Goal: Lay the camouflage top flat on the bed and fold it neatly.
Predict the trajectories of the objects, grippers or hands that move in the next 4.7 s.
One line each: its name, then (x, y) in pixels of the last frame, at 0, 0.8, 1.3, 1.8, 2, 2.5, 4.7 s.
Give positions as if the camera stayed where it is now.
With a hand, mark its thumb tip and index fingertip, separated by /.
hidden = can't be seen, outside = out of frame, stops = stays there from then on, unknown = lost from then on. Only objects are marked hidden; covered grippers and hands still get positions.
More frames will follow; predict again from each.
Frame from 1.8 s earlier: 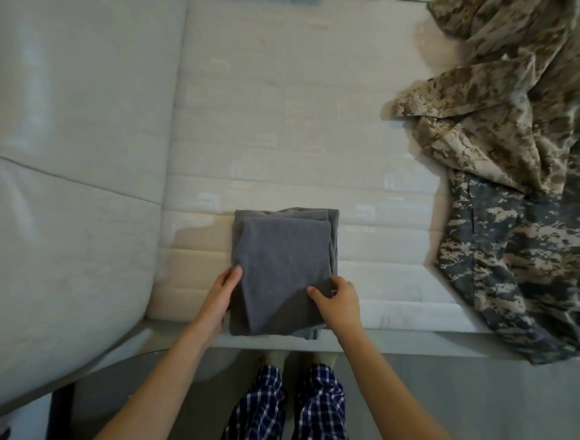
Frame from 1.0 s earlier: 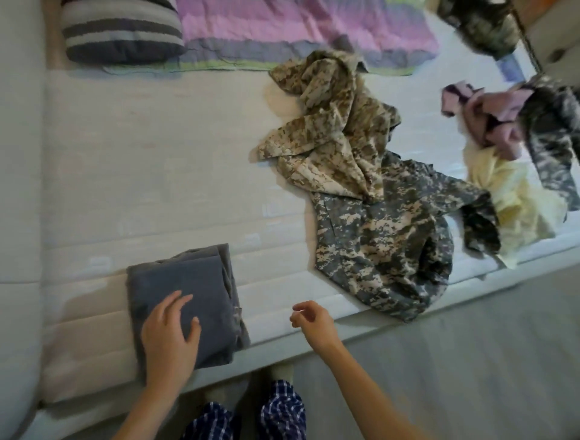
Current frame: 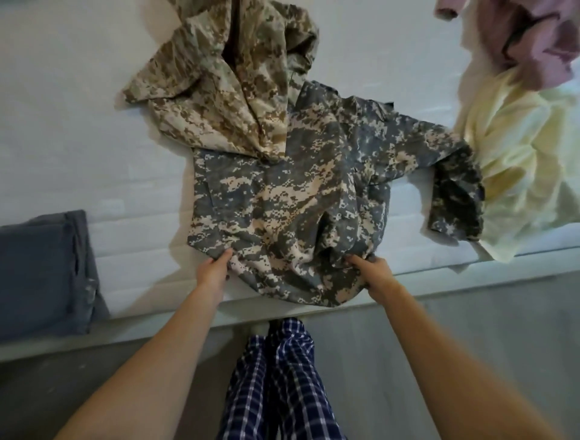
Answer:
gray-green camouflage top: (295, 201) (306, 230) hidden outside hidden hidden (302, 181)

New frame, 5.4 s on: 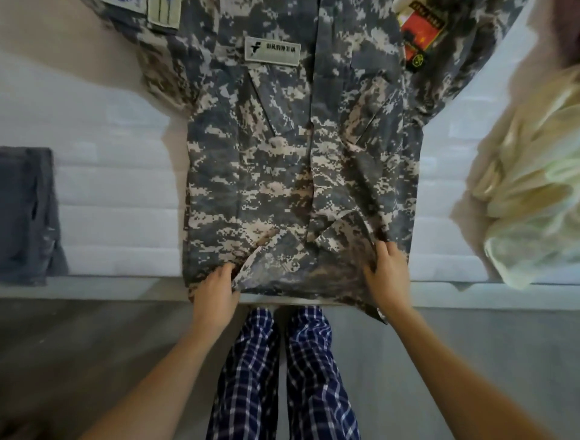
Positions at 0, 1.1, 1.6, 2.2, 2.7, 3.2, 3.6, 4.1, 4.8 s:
gray-green camouflage top: (304, 154) (292, 126) (297, 112) (303, 92) (290, 127) (268, 81) (294, 127) (295, 122) (289, 127)
left hand: (239, 290)/(232, 267) (339, 106)/(337, 83) (342, 104)/(338, 81) (204, 69)/(226, 67) outside/(82, 13) (241, 30)/(238, 5) (232, 139)/(235, 109) (214, 76)/(201, 53) (192, 91)/(180, 102)
right hand: (366, 261)/(373, 243) outside/(480, 20) unknown

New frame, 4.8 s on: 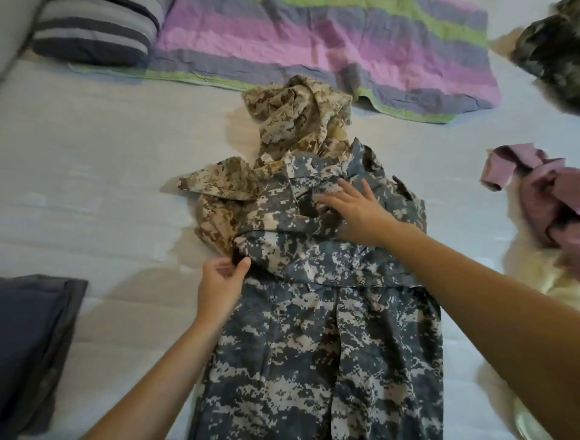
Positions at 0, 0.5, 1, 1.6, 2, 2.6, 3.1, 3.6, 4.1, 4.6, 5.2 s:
gray-green camouflage top: (331, 295) (329, 298) (327, 308) (326, 306) (343, 290) (340, 293) stops
left hand: (247, 255)/(233, 260) (260, 247)/(264, 258) (257, 265)/(264, 260) (267, 244)/(276, 255) (254, 248)/(260, 247) (291, 217)/(268, 219) (260, 213)/(256, 213) (288, 194)/(250, 171) (265, 222)/(262, 226) (256, 262)/(258, 244) (242, 266)/(250, 235)
right hand: (336, 234)/(319, 200) (346, 403)/(320, 366) (307, 240)/(312, 224) (365, 337)/(383, 323) (436, 237)/(452, 223) (423, 224)/(425, 230) (416, 225)/(418, 228) (414, 229)/(424, 215) (419, 240)/(414, 234) (432, 242)/(429, 233) (408, 259)/(411, 250)

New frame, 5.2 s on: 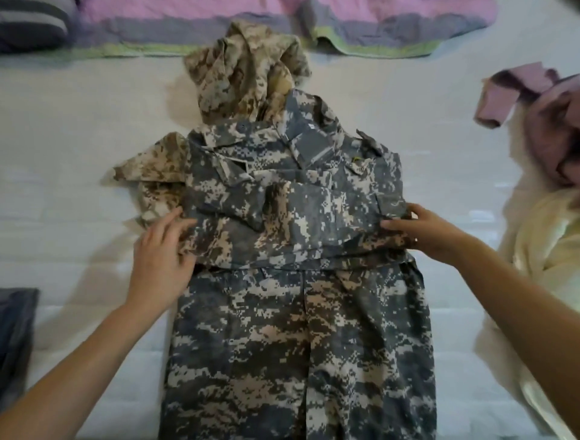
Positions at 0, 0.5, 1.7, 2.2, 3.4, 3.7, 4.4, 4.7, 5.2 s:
gray-green camouflage top: (301, 272) (300, 271) (285, 293) (285, 258) (302, 322) (300, 323) (299, 330) stops
left hand: (189, 254)/(193, 219) (198, 153)/(183, 145) (204, 169)/(192, 141) (200, 146)/(190, 126) (183, 381)/(196, 347) (200, 354)/(200, 345) (281, 301)/(278, 267) (267, 290)/(265, 260) (200, 330)/(167, 317)
right hand: (380, 223)/(388, 212) (392, 211)/(394, 212) (392, 229)/(417, 185) (392, 179)/(402, 175) (443, 393)/(432, 363) (405, 365)/(405, 365) (323, 315)/(332, 277) (347, 295)/(361, 264) (272, 322)/(292, 285)

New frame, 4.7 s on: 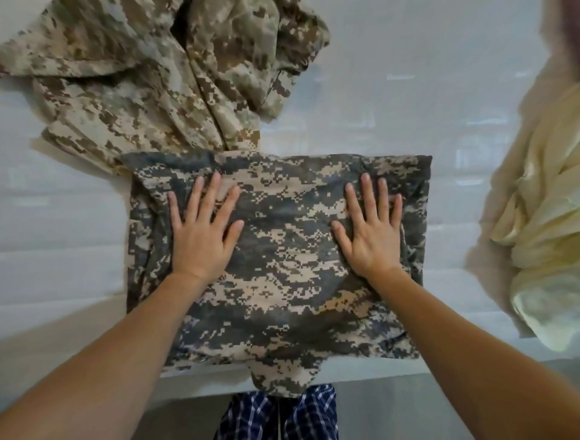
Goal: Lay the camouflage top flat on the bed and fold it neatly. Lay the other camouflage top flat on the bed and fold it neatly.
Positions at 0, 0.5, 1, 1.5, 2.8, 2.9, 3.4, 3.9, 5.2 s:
gray-green camouflage top: (281, 261) (283, 263) (226, 298) (311, 272) (313, 275) (315, 277) (372, 273) (398, 294) (398, 294)
tan camouflage top: (172, 77) (172, 77) (172, 77) (172, 77) (172, 77) (172, 77) (172, 77) (172, 77) (199, 234)
left hand: (239, 219)/(233, 185) (159, 270)/(117, 259) (116, 326)/(95, 314) (374, 332)/(352, 272) (300, 401)/(278, 336) (301, 411)/(274, 334) (328, 382)/(358, 332) (206, 332)/(200, 286) (202, 270)/(184, 239)
right hand: (335, 220)/(350, 183) (246, 254)/(268, 209) (194, 272)/(213, 232) (353, 243)/(354, 253) (347, 293)/(376, 258) (348, 286)/(383, 256) (419, 256)/(418, 265) (295, 234)/(308, 194) (215, 262)/(268, 220)

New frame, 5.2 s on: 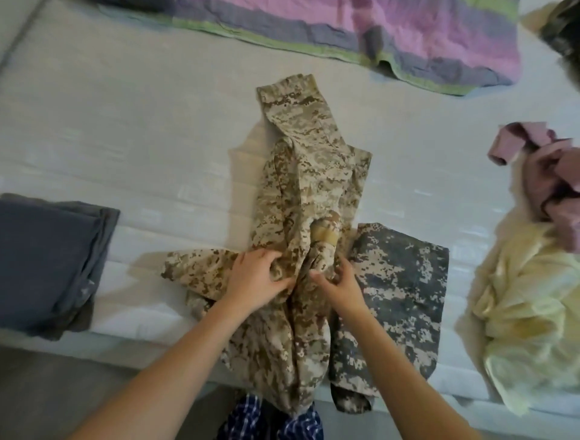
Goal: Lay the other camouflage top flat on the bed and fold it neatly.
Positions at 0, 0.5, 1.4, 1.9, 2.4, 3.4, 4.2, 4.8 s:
tan camouflage top: (288, 254) (282, 282) hidden hidden hidden hidden hidden hidden
left hand: (295, 274)/(281, 254) (270, 255)/(245, 229) unknown
right hand: (308, 270)/(334, 256) (310, 264)/(291, 256) unknown

